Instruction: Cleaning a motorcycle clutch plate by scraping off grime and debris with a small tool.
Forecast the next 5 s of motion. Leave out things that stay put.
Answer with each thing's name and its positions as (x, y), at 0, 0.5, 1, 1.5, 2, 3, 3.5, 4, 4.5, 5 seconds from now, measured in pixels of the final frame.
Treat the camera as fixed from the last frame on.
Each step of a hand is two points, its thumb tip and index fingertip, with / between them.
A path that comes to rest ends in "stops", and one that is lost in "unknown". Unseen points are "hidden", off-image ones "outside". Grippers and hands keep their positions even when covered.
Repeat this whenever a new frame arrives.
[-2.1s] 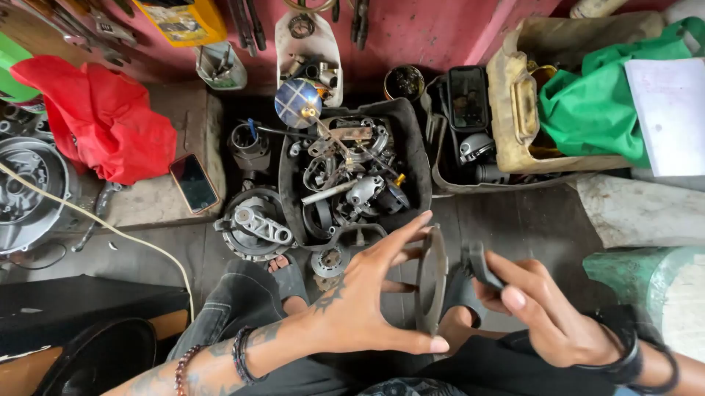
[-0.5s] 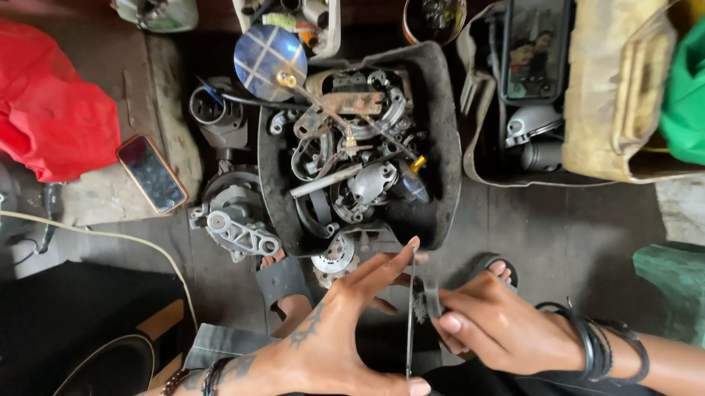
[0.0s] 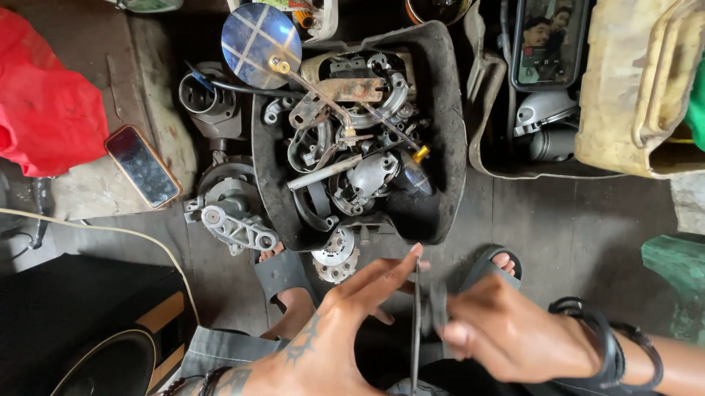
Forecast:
metal clutch plate ring: (416, 324) (418, 350) outside outside (425, 277) (418, 281) outside outside outside outside
gray wire brush: (435, 308) (438, 305) outside (474, 371) (443, 284) (435, 278) (454, 344) outside outside outside
left hand: outside/(423, 243) outside/(425, 260) outside outside/(463, 328) (438, 348)/(431, 195) (429, 352)/(421, 208) outside/(454, 307) outside outside unknown
right hand: (453, 327)/(456, 348) (455, 335)/(462, 353) outside outside (459, 300)/(471, 319) (452, 291)/(458, 320) (467, 385)/outside outside outside outside

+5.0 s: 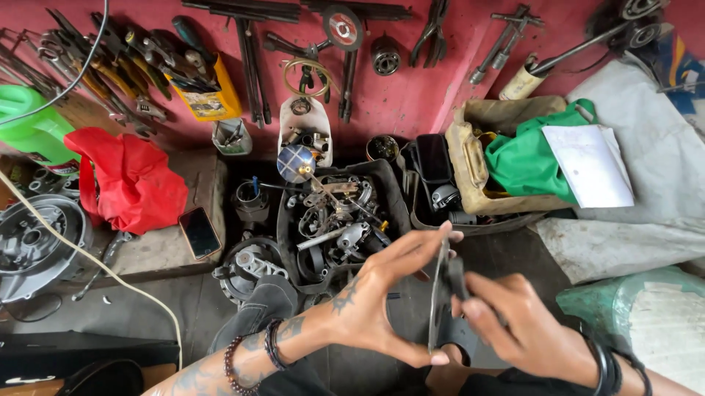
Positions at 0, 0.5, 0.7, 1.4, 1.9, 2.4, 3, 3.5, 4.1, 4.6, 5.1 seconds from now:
metal clutch plate ring: (438, 295) (423, 277) (412, 260) (419, 267) (425, 270) (425, 271) (417, 264) (424, 277) (419, 269) (414, 268) (416, 274)
gray wire brush: (457, 284) (444, 242) (431, 291) (430, 268) (434, 282) (436, 257) (429, 286) (437, 251) (429, 265) (422, 296) (427, 249)
left hand: (443, 361)/(452, 225) (427, 344)/(429, 209) (419, 322)/(418, 195) (421, 339)/(425, 202) (427, 340)/(428, 206) (429, 337)/(426, 203) (424, 329)/(417, 197) (428, 340)/(427, 211) (423, 336)/(419, 209) (422, 323)/(419, 207) (428, 331)/(421, 211)
right hand: (467, 302)/(457, 316) (453, 257)/(440, 270) (441, 301)/(456, 306) (442, 282)/(438, 294) (446, 306)/(432, 308) (445, 276)/(441, 293) (437, 299)/(438, 311) (441, 264)/(438, 294) (439, 283)/(436, 303) (430, 310)/(434, 315) (438, 264)/(431, 287)

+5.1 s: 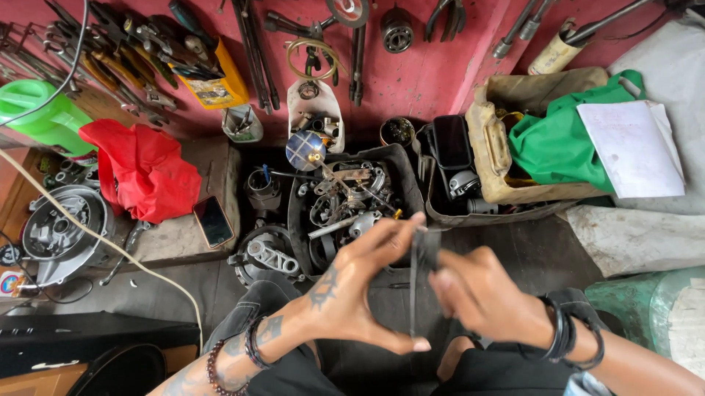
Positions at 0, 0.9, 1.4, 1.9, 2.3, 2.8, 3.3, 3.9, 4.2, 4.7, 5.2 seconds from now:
metal clutch plate ring: (414, 286) (415, 285) (404, 275) (421, 293) (416, 290) (411, 285) (416, 290) (412, 287) (409, 292) (392, 280) (402, 281)
gray wire brush: (431, 253) (436, 257) (422, 291) (442, 238) (435, 247) (425, 297) (433, 249) (434, 288) (433, 257) (415, 284) (421, 263)
left hand: (425, 350)/(422, 215) (428, 347)/(427, 214) (419, 335)/(412, 203) (427, 359)/(430, 222) (425, 355)/(425, 226) (423, 349)/(420, 215) (426, 351)/(423, 223) (422, 342)/(416, 220) (417, 354)/(414, 223) (405, 339)/(392, 212) (416, 341)/(408, 217)
right hand: (440, 272)/(435, 294) (437, 277)/(435, 303) (428, 309)/(424, 326) (444, 258)/(438, 294) (441, 267)/(439, 300) (432, 312)/(431, 327) (437, 266)/(433, 294) (432, 303)/(435, 329) (434, 279)/(439, 311) (415, 301)/(423, 327) (422, 277)/(430, 309)

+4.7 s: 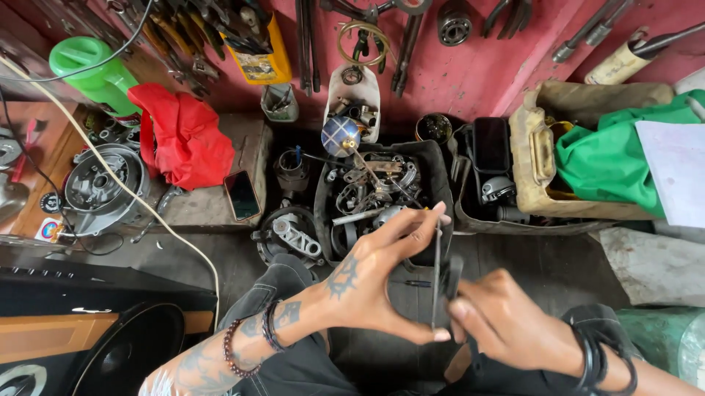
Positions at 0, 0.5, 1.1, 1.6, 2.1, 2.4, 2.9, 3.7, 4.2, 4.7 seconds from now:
metal clutch plate ring: (436, 277) (448, 280) (468, 279) (465, 286) (464, 287) (463, 286) (461, 286) (462, 289) (462, 276) (452, 271)
gray wire brush: (453, 284) (462, 263) (482, 268) (479, 258) (467, 275) (469, 259) (468, 283) (475, 254) (505, 213) (466, 185)
left hand: (442, 339)/(444, 207) (456, 343)/(464, 215) (473, 343)/(482, 210) (469, 350)/(485, 215) (469, 353)/(482, 217) (468, 352)/(478, 218) (468, 355)/(480, 211) (466, 359)/(477, 219) (466, 340)/(475, 212) (435, 300)/(487, 238)
right hand: (453, 301)/(455, 329) (463, 278)/(464, 311) (486, 293)/(486, 322) (486, 280)/(492, 298) (477, 297)/(483, 308) (478, 283)/(476, 296) (479, 303)/(486, 316) (481, 276)/(490, 299) (507, 229)/(489, 265) (487, 178)/(440, 214)

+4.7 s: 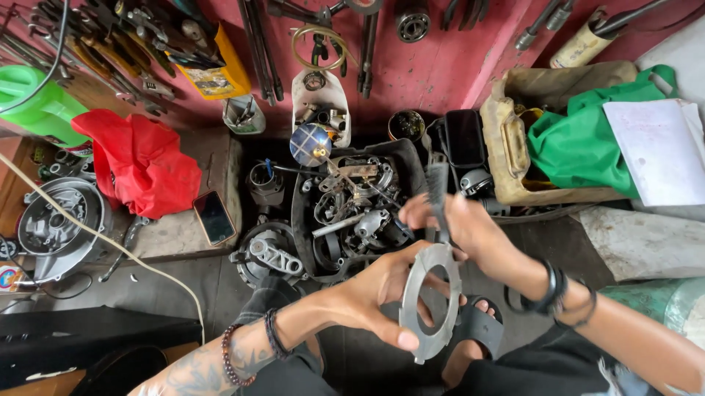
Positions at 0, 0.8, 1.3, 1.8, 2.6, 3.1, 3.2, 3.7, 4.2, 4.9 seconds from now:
metal clutch plate ring: (431, 301) (414, 288) (412, 287) (419, 319) (419, 295) (418, 311) (419, 313) (419, 311) (420, 295) (424, 289)
gray wire brush: (438, 200) (411, 209) (408, 209) (412, 235) (412, 221) (411, 233) (410, 235) (407, 234) (410, 225) (411, 223)
smartphone in black case: (464, 136) (461, 131) (462, 129) (455, 129) (533, 54) (530, 59) (530, 60) (534, 63) stops
left hand: (414, 341)/(465, 257) (380, 303)/(444, 267) (379, 287)/(443, 262) (432, 272)/(445, 278) (423, 295)/(448, 264) (424, 275)/(449, 278) (424, 272)/(449, 282) (419, 274)/(446, 277) (425, 305)/(449, 272) (425, 296)/(446, 267)
right hand: (458, 194)/(416, 231) (446, 141)/(478, 124) (443, 151)/(469, 124) (436, 151)/(476, 115) (504, 60)/(578, 35) (497, 71)/(576, 47) (495, 71)/(575, 49) (498, 83)/(579, 60) stops

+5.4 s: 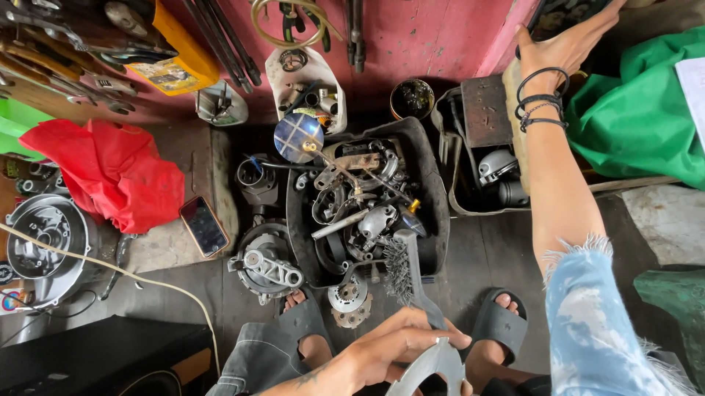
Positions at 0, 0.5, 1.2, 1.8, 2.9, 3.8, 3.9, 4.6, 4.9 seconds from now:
metal clutch plate ring: (427, 377) (425, 379) outside outside outside outside outside outside outside
gray wire brush: (411, 278) (409, 277) (589, 306) outside (506, 359) outside (519, 362) (502, 355) (497, 339)
smartphone in black case: (565, 15) (581, 15) stops
left hand: (420, 395)/(453, 330) (433, 331)/(461, 327) outside/(467, 381) outside outside outside outside outside outside
right hand: (514, 18)/(622, 1) outside (574, 395)/(508, 340) outside outside/(499, 386) outside (537, 386)/(547, 368) (525, 395)/(531, 357) (516, 372)/(528, 341)

